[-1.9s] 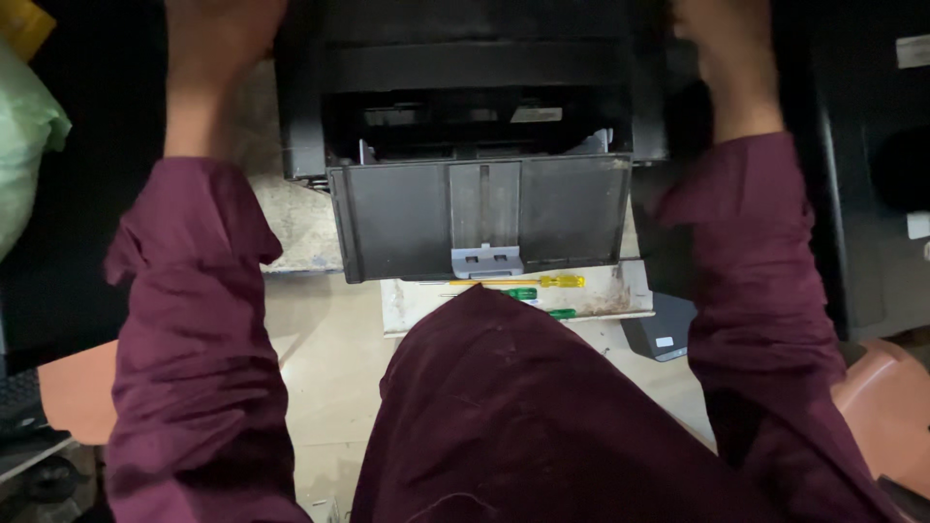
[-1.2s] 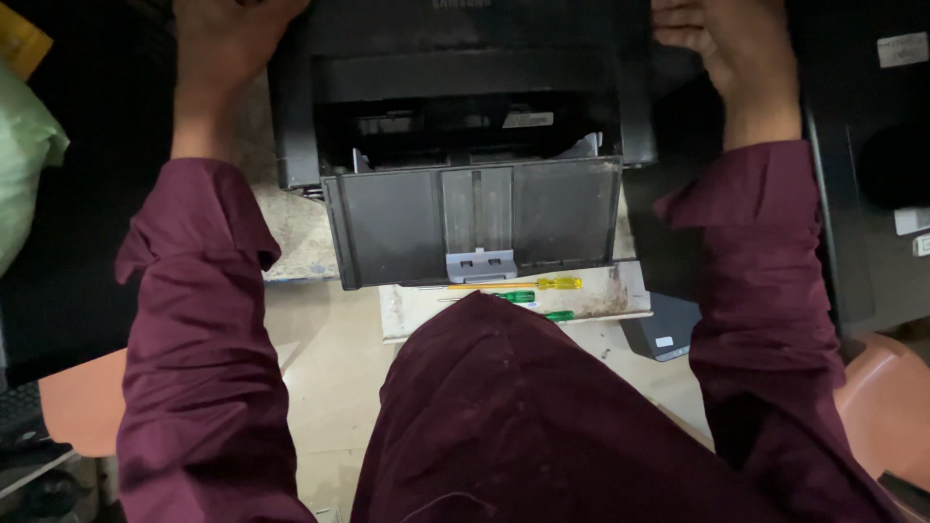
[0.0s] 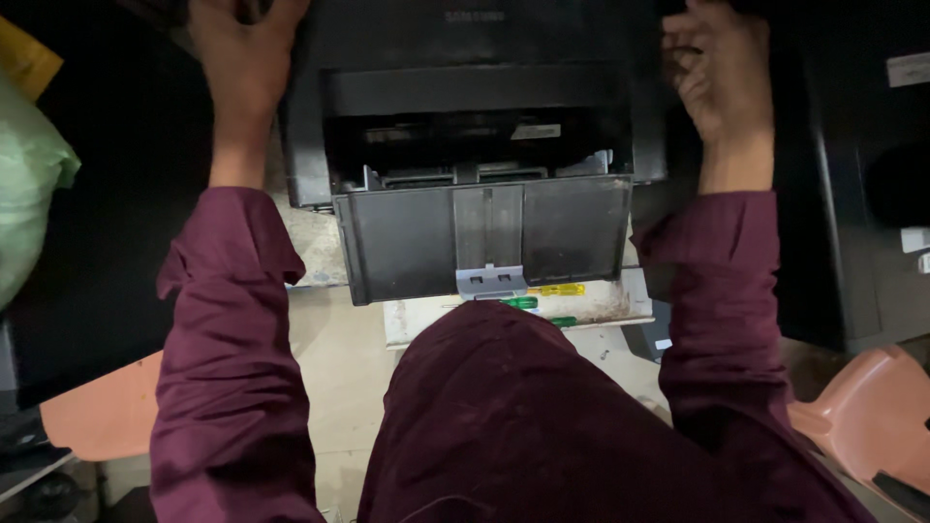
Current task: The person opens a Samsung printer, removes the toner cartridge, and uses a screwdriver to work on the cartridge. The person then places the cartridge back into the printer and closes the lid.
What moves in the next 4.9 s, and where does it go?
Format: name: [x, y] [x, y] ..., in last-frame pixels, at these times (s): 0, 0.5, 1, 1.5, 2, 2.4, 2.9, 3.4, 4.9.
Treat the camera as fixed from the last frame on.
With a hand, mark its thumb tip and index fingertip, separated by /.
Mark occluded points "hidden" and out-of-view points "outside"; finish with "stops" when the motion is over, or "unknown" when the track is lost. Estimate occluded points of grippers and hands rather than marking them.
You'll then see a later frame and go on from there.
left hand: outside/[285, 1] outside/[291, 17] outside unknown
right hand: [703, 5]/[679, 31] [703, 5]/[672, 9] outside outside/[775, 19] [841, 37]/[810, 87] [804, 88]/[801, 87] [523, 281]/[511, 253] [602, 181]/[599, 121] [500, 257]/[488, 247]

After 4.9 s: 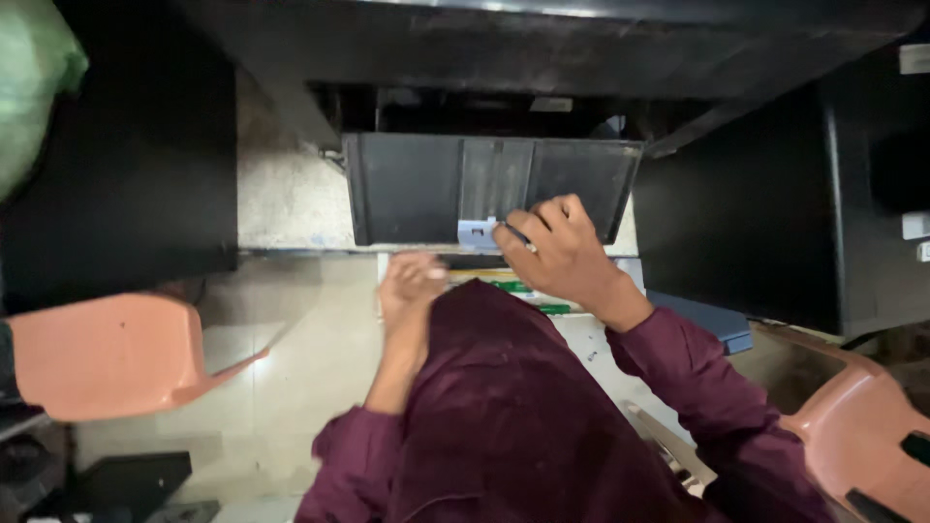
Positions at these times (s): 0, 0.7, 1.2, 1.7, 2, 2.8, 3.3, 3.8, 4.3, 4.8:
black Samsung printer: [494, 76] [488, 80] [488, 68] [486, 74] [482, 75] [484, 86] [485, 85] [482, 90] stops
left hand: [430, 271]/[422, 257] [490, 244]/[492, 237] [488, 232]/[486, 243] [486, 232]/[474, 247] [486, 233]/[478, 245] [496, 222]/[498, 231] [494, 226]/[495, 224] [493, 229]/[498, 223] [497, 227]/[504, 234] [519, 273]/[524, 281]
right hand: [510, 240]/[499, 230] [505, 250]/[503, 235] [509, 228]/[501, 217] [517, 216]/[507, 202] [518, 214]/[508, 199] [511, 215]/[508, 200] [507, 214]/[509, 202] [498, 211]/[524, 150] [491, 210]/[519, 127] [509, 218]/[522, 133]

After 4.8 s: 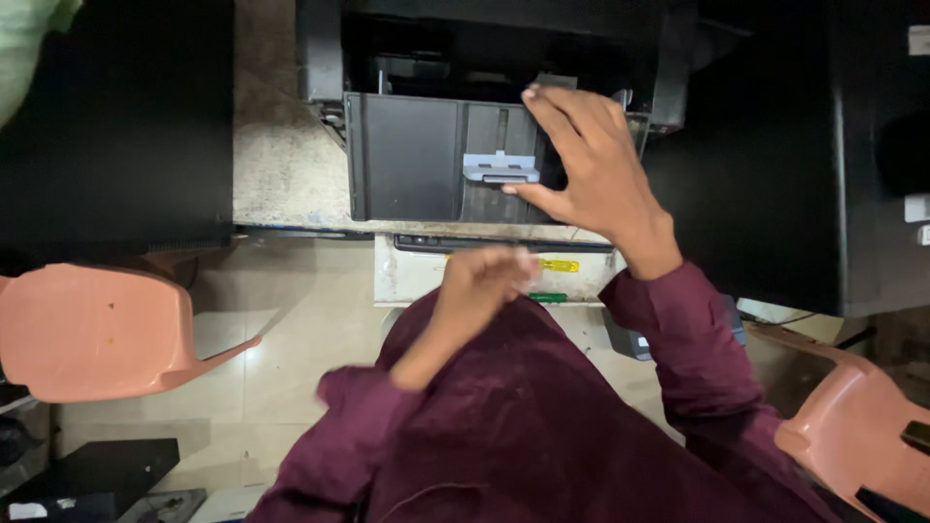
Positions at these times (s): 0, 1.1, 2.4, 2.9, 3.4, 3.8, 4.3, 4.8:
black Samsung printer: [494, 55] [499, 53] [496, 36] [496, 45] stops
left hand: [519, 248]/[524, 257] [463, 169]/[476, 89] [479, 183]/[483, 96] [467, 184]/[471, 146] [464, 176]/[465, 155] [465, 190]/[468, 136] [468, 229]/[484, 103] [478, 225]/[484, 95]
right hand: [512, 191]/[529, 99] [518, 172]/[539, 95] [519, 180]/[532, 98] [523, 186]/[541, 152] [523, 182]/[551, 163] [511, 198]/[522, 152] [516, 193]/[519, 173] [498, 200]/[515, 177]

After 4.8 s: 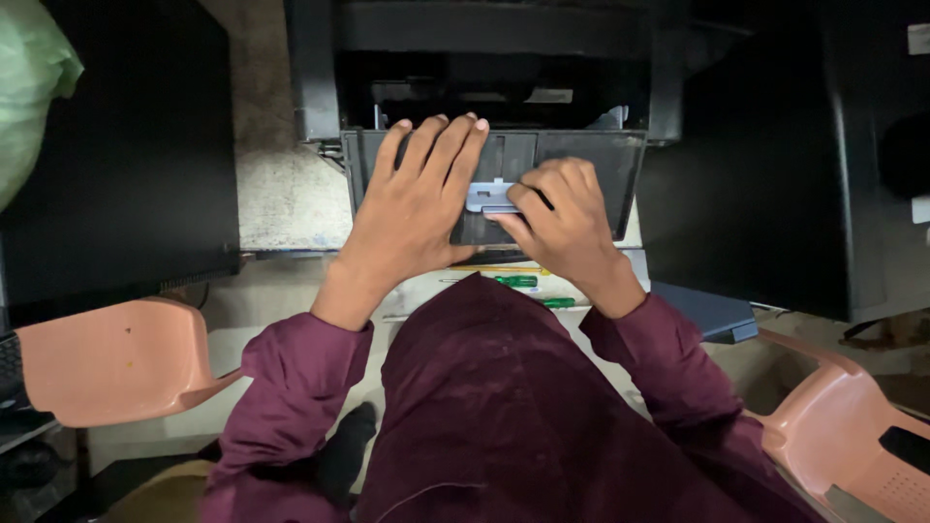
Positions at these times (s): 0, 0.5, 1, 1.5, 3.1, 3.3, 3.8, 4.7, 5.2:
black Samsung printer: [488, 73] [489, 76] [496, 72] [493, 57] [465, 54] [494, 60] [498, 59] [505, 129] [502, 188]
left hand: [476, 246]/[476, 121] [477, 244]/[477, 124] [475, 248]/[481, 132] [476, 174]/[447, 95] [503, 187]/[500, 166] [474, 211]/[474, 192] [249, 149]/[258, 154] [380, 21]/outside [384, 84]/[346, 50]
right hand: [495, 220]/[511, 198] [496, 208]/[502, 196] [502, 229]/[529, 189] [726, 192]/[751, 117] [541, 45]/outside [551, 89]/outside [570, 110]/outside [568, 268]/[610, 218] [604, 464]/[621, 370]

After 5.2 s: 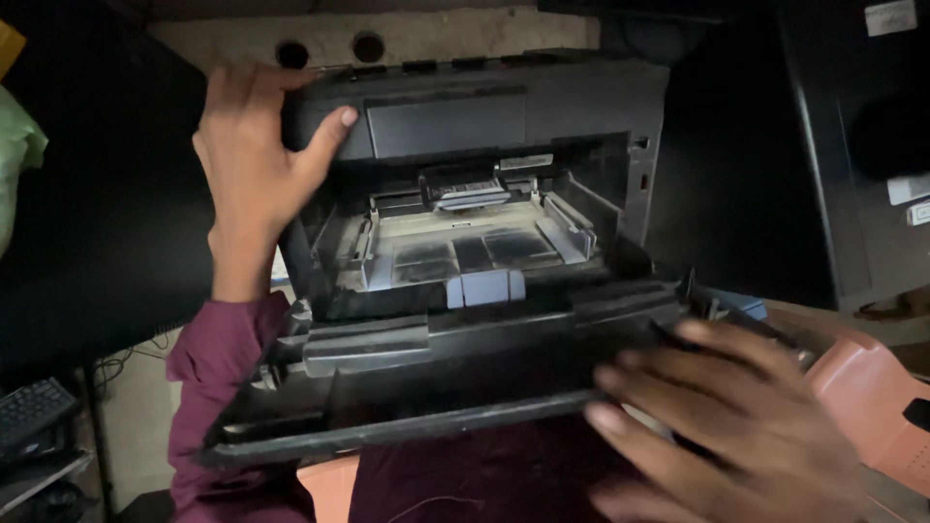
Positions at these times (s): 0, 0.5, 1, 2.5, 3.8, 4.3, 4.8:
black Samsung printer: [465, 218] [460, 241] [459, 232] [429, 172] [416, 159] stops
left hand: [344, 120]/[301, 91] [336, 165]/[298, 144] [334, 263]/[300, 216] [333, 257]/[319, 244] [342, 256]/[297, 238] [405, 228]/[378, 153] [396, 229]/[373, 173]
right hand: [580, 489]/[585, 400] [622, 224]/[668, 135] [595, 194]/[603, 138] [542, 210]/[553, 195] [513, 223]/[537, 190] [467, 209]/[456, 151] [473, 213]/[465, 169]

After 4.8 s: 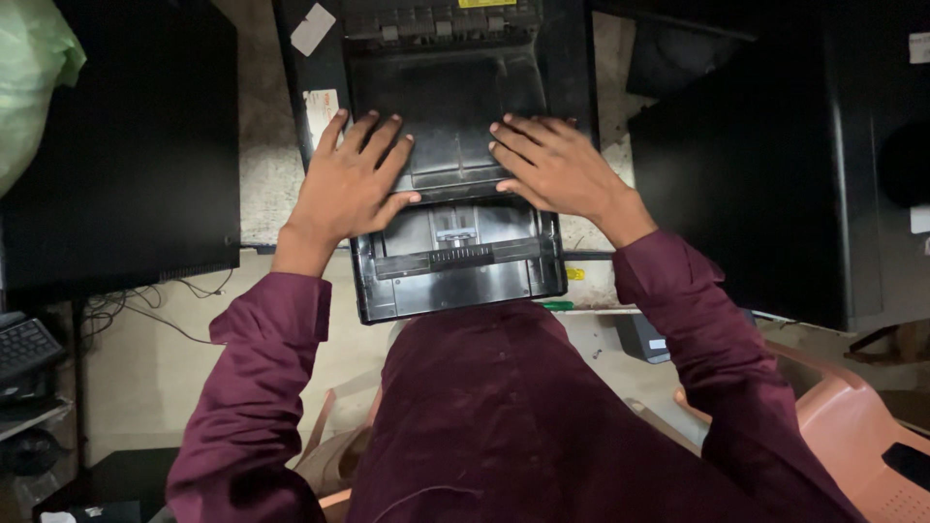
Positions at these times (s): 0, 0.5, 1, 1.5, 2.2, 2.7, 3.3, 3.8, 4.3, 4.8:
black toner cartridge: hidden hidden hidden hidden [458, 202] [458, 215] [458, 229] stops
left hand: [420, 194]/[405, 136] [416, 186]/[403, 142] [433, 193]/[439, 197] [441, 188]/[446, 185] [445, 219]/[440, 233] [450, 251]/[446, 262] [453, 273]/[445, 286] [450, 272]/[443, 282] [441, 268]/[445, 281] [429, 278]/[432, 252]
right hand: [497, 187]/[495, 143] [509, 201]/[511, 178] [490, 180]/[484, 174] [477, 179]/[466, 179] [476, 214]/[467, 219] [481, 244]/[477, 249] [480, 266]/[475, 271] [517, 276]/[510, 254] [494, 281]/[480, 253] [490, 268]/[483, 249]

